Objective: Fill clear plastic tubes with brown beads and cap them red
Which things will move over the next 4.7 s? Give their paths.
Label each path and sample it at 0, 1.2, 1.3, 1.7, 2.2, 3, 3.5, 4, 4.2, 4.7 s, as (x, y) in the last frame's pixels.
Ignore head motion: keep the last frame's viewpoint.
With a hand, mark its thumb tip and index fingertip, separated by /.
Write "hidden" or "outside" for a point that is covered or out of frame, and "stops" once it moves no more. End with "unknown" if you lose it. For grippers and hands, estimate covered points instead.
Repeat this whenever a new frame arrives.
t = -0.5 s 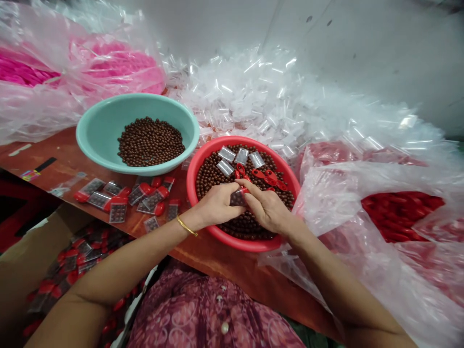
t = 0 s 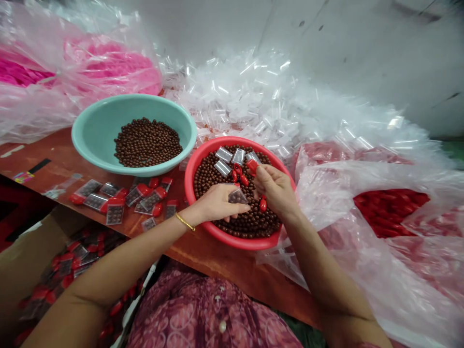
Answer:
clear plastic tube filled with brown beads: (238, 197) (232, 194) (232, 194) (230, 190) (237, 202) (167, 199) hidden hidden hidden hidden
red cap: (252, 166) (238, 189) (237, 188) (235, 185) (244, 202) (174, 192) hidden hidden hidden hidden
clear plastic tube: hidden hidden hidden hidden (227, 189) (227, 189) (227, 189) (237, 189) (241, 189) (251, 190)
left hand: (248, 209)/(241, 206) (235, 206)/(234, 203) (235, 206)/(233, 203) (235, 205)/(231, 201) (236, 214)/(233, 211) (180, 198)/(174, 196) (203, 191)/(203, 186) (217, 187)/(213, 193) (226, 206)/(225, 211) (253, 200)/(259, 194)
right hand: (256, 168)/(251, 176) (241, 194)/(230, 182) (241, 193)/(230, 182) (237, 196)/(228, 178) (260, 172)/(233, 175) (268, 195)/(255, 189) (261, 191)/(260, 191) (265, 194)/(264, 198) (266, 193)/(265, 197) (274, 186)/(273, 193)

